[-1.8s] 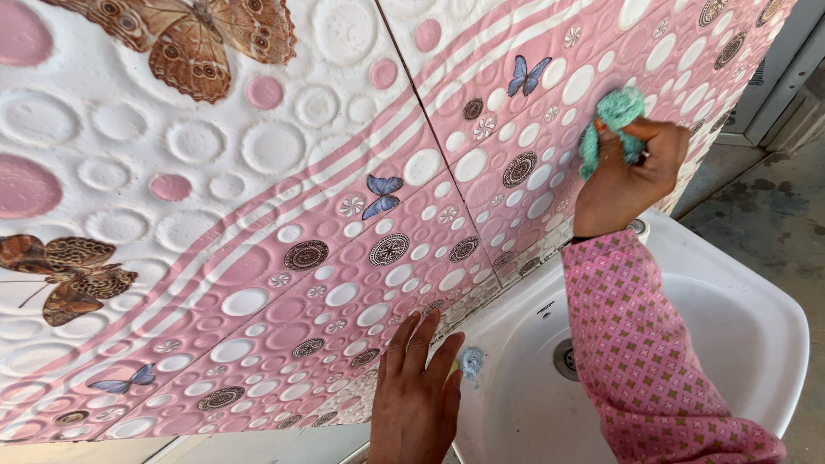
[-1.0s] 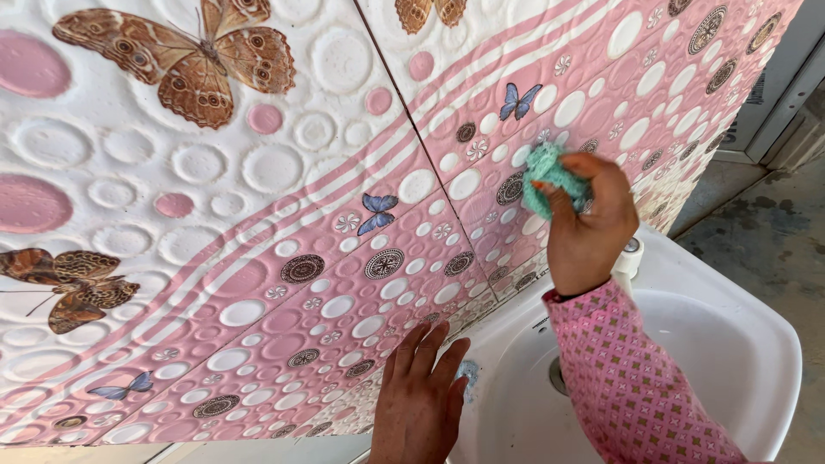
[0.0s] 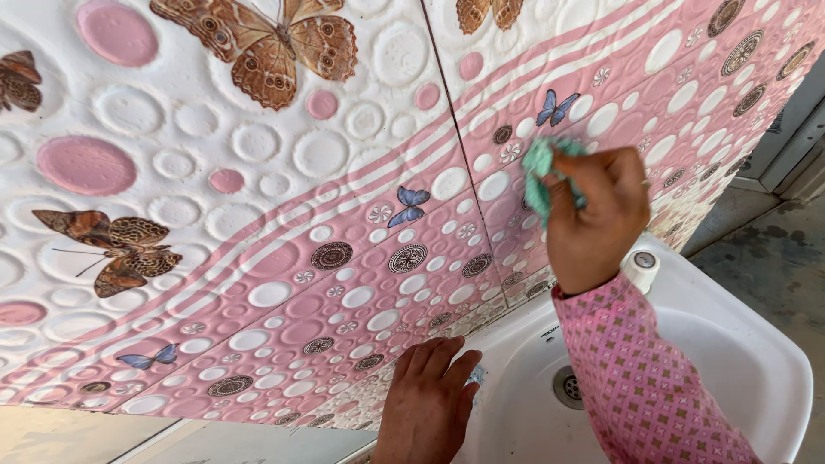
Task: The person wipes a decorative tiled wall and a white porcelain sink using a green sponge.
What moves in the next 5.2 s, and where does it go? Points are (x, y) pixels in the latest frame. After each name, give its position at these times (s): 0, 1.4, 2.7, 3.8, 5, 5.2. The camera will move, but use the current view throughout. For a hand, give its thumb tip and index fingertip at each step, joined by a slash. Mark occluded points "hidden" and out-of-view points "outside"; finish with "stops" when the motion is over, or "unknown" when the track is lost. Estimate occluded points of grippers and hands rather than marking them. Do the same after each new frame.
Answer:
green scrubbing sponge: (549, 171) (529, 277) (575, 240) (565, 235) (587, 235) (537, 248)
left hand: (470, 391)/(473, 356) (464, 407)/(467, 375) (484, 407)/(490, 375) (474, 409)/(497, 382) (468, 419)/(483, 393) (470, 418)/(485, 393)
right hand: (549, 170)/(555, 159) (530, 277)/(538, 274) (580, 229)/(594, 232) (574, 222)/(579, 223) (592, 223)/(597, 223) (546, 242)/(548, 245)

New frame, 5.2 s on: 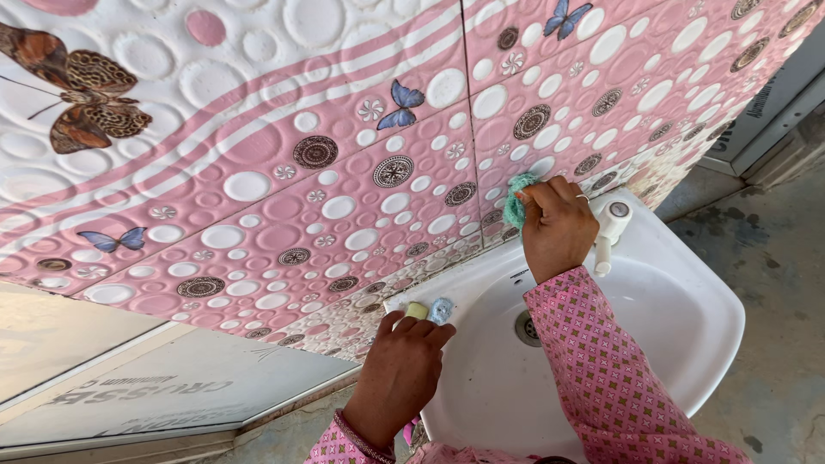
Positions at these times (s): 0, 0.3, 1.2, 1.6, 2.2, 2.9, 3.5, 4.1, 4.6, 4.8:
green scrubbing sponge: (520, 198) (570, 172) (538, 198) (519, 193) (529, 185) (443, 236) (423, 256) (393, 271) (408, 285) (303, 237)
left hand: (433, 355)/(451, 333) (450, 349)/(468, 331) (435, 358)/(450, 337) (427, 366)/(439, 341) (431, 367)/(455, 342) (455, 296)/(448, 241) (422, 279)/(426, 260) (386, 295)/(394, 262) (410, 305)/(411, 286) (297, 272)/(299, 243)
right hand: (529, 194)/(531, 196) (578, 162)/(583, 160) (539, 186)/(551, 191) (521, 181)/(529, 185) (539, 173)/(547, 176) (454, 239)/(455, 232) (441, 275)/(433, 228) (453, 262)/(420, 274) (454, 245)/(417, 276) (462, 241)/(425, 268)

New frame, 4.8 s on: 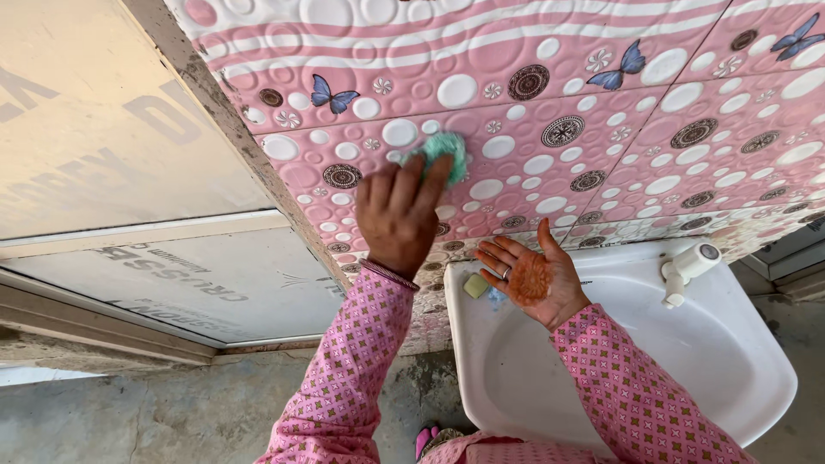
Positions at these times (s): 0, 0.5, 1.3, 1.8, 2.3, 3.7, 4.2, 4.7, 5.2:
green scrubbing sponge: (441, 157) (458, 221) (442, 203) (471, 183) (455, 271) (502, 251) (536, 277) (492, 288) (525, 271)
left hand: (416, 189)/(438, 160) (452, 240)/(460, 221) (439, 232)/(441, 212) (466, 216)/(467, 194) (455, 287)/(453, 283) (496, 270)/(497, 242) (475, 319)/(479, 298) (473, 345)/(460, 321) (442, 311)/(444, 292)
right hand: (547, 221)/(490, 239) (531, 228)/(481, 247) (523, 234)/(477, 252) (536, 239)/(498, 253) (551, 253)/(518, 262) (510, 266)/(505, 252) (543, 275)/(545, 272) (497, 289)/(499, 287) (533, 271)/(540, 271)

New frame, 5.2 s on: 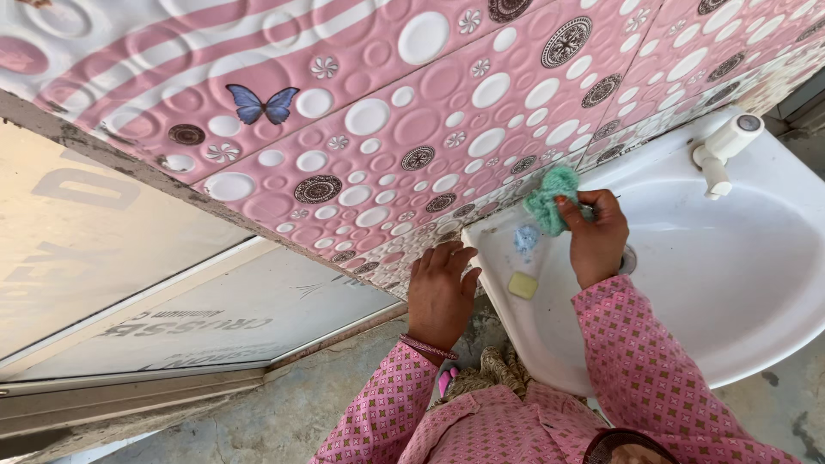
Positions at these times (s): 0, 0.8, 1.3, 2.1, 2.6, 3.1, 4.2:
green scrubbing sponge: (552, 200) (503, 172) (479, 169) (498, 161) (524, 143) (525, 146) (506, 149)
left hand: (476, 272)/(471, 252) (341, 240)/(342, 220) (335, 165)/(340, 145) (465, 205)/(477, 164) (455, 208)/(473, 168) (485, 200)/(491, 165) (483, 210)/(490, 163)
right hand: (560, 196)/(569, 194) (500, 170)/(514, 177) (479, 174)/(488, 169) (500, 159)/(506, 156) (520, 148)/(529, 142) (516, 151)/(521, 143) (507, 162)/(513, 141)

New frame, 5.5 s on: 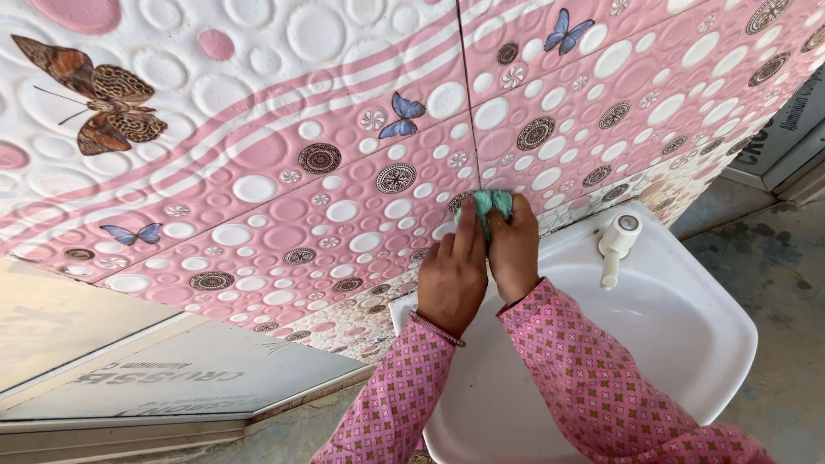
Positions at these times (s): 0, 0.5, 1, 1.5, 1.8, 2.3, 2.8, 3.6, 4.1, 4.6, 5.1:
green scrubbing sponge: (491, 206) (515, 162) (521, 173) (526, 186) (548, 187) (552, 189) (545, 205) (518, 199) (505, 219) (500, 237) (464, 295)
left hand: (474, 252)/(475, 219) (508, 208)/(515, 188) (523, 208)/(528, 186) (521, 215)/(525, 198) (547, 204)/(548, 195) (553, 209)/(556, 200) (541, 218)/(544, 215) (512, 220)/(510, 224) (498, 237)/(496, 241) (450, 274)/(441, 246) (404, 338)/(390, 313)
right hand: (494, 213)/(491, 212) (528, 177)/(518, 173) (536, 187)/(526, 188) (537, 195)/(532, 197) (551, 188)/(550, 197) (554, 190)/(553, 194) (540, 207)/(549, 210) (506, 216)/(524, 207) (499, 234)/(513, 228) (510, 225)/(499, 224) (461, 289)/(471, 280)

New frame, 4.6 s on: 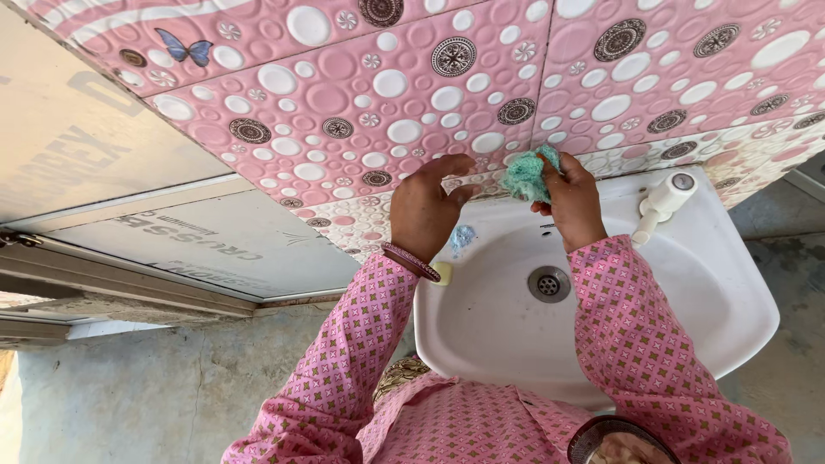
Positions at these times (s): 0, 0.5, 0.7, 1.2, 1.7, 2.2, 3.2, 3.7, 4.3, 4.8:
green scrubbing sponge: (530, 175) (477, 229) (465, 234) (495, 231) (430, 210) (477, 206) (499, 194) (510, 188) (525, 172) (530, 169)
left hand: (474, 194)/(473, 163) (412, 249)/(404, 223) (408, 262)/(403, 240) (444, 266)/(423, 222) (422, 224)/(414, 213) (455, 214)/(454, 209) (530, 189)/(529, 184) (496, 191)/(499, 182) (485, 212)/(499, 193) (445, 189)/(466, 176)
right hand: (544, 165)/(532, 162) (477, 221)/(488, 216) (466, 229)/(476, 219) (508, 237)/(499, 226) (445, 216)/(442, 214) (477, 227)/(468, 228) (547, 196)/(538, 193) (515, 196)/(507, 199) (519, 181)/(544, 171) (525, 173)/(543, 163)

